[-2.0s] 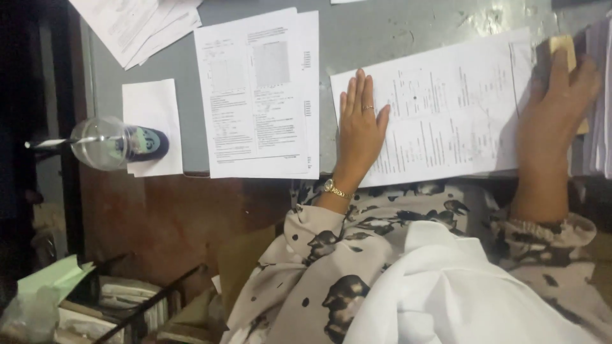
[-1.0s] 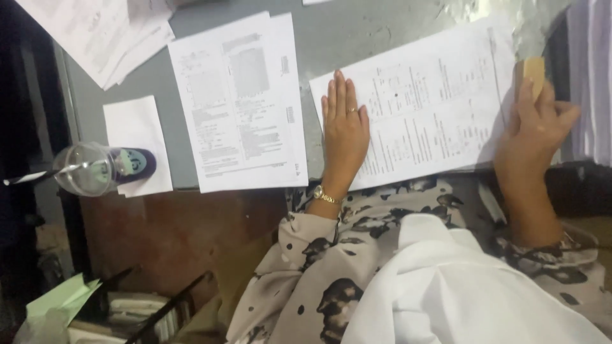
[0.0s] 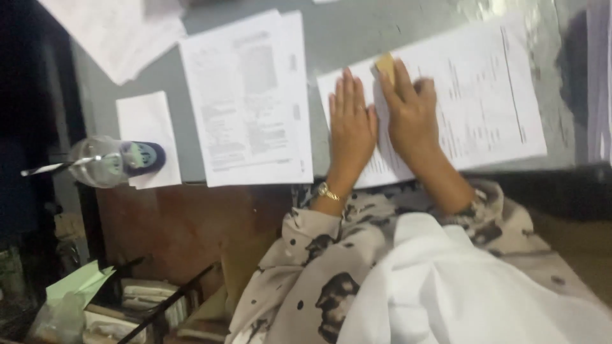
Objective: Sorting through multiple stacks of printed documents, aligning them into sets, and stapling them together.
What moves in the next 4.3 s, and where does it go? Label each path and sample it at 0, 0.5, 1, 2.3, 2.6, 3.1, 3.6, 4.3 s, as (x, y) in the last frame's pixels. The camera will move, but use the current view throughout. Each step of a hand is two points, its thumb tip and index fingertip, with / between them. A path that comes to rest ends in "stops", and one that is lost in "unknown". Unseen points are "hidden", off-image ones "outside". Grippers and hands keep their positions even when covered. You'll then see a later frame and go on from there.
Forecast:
wooden block: (386, 71) (399, 81) (477, 97) hidden (345, 207) (385, 135) (431, 159) (424, 122)
left hand: (372, 106)/(357, 77) (379, 105)/(356, 76) (374, 108)/(355, 79) (346, 103)/(361, 71) (387, 112)/(373, 73) (381, 114)/(371, 82) (426, 150)/(429, 122) (426, 134)/(418, 111)
right hand: (392, 89)/(382, 73) (407, 104)/(408, 85) (494, 112)/(484, 82) (377, 171)/(348, 155) (372, 206)/(349, 202) (401, 122)/(403, 120) (425, 120)/(417, 111) (461, 101)/(449, 85)

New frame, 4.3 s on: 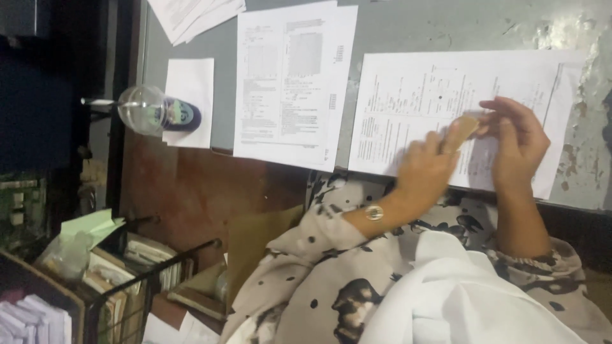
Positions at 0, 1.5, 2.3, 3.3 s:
wooden block: (460, 133) (436, 185) (577, 91) outside
folded set of printed sheets: (459, 110) (459, 110) (459, 110) (443, 173)
left hand: (459, 147)/(457, 122) (453, 153)/(447, 110) (437, 128)/(439, 90) (373, 187)/(409, 187)
right hand: (502, 120)/(493, 103) (499, 132)/(503, 110) (557, 119)/(573, 90) (504, 238)/(520, 167)

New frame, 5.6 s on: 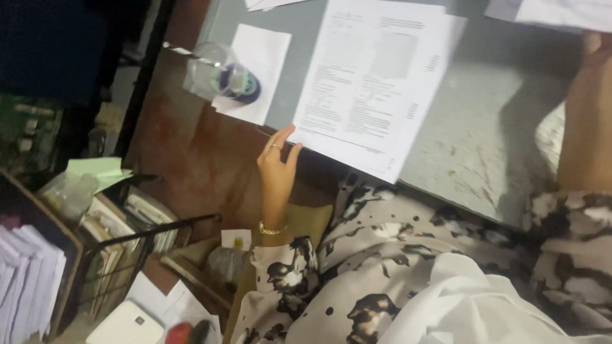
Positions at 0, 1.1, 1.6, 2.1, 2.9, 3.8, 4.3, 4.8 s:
printed sheet with graphs: (368, 76) (341, 82) (314, 85) (292, 83) (398, 93) (376, 84) stops
printed sheet with flow diagrams: (430, 96) (430, 96) (400, 91) (390, 73) (393, 16) (427, 131) stops
left hand: (302, 146)/(296, 130) (279, 125)/(274, 122) (276, 124)/(274, 117) (269, 125)/(269, 113) (320, 136)/(315, 130) (332, 128)/(318, 117) (570, 181)/(581, 179) outside

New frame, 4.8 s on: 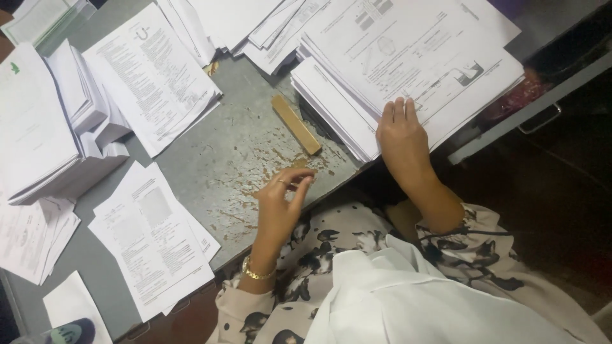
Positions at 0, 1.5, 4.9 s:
left hand: (310, 179)/(311, 173) (374, 112)/(393, 84) (15, 329)/(13, 330)
right hand: (384, 126)/(388, 105) (400, 110)/(403, 93) unknown

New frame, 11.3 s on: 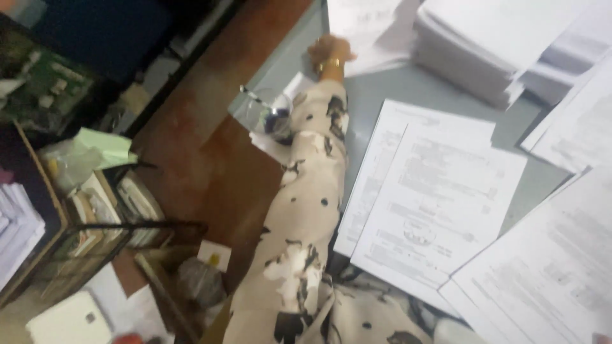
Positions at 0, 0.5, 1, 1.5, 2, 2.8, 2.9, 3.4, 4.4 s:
printed sheet with graphs: (368, 182) (368, 182) (368, 182) (380, 185) (384, 152) (408, 142) (417, 147) (381, 66) hidden
loose bunch of printed sheets: (371, 33) (506, 48) (596, 329) (587, 301) (590, 309) (570, 315) (575, 317) (584, 317) (536, 290)
printed sheet with bowl diagram: (440, 210) (440, 210) (440, 210) (437, 213) (443, 197) (439, 194) (452, 203) (390, 77) (396, 28)
left hand: (352, 55)/(328, 45) (410, 91)/(384, 61) (495, 321)/(476, 318) (377, 256)/(376, 243) (360, 209)/(342, 192) (399, 192)/(370, 137) (405, 203)/(387, 159) (333, 101)/(309, 74) (564, 116)/(542, 106)

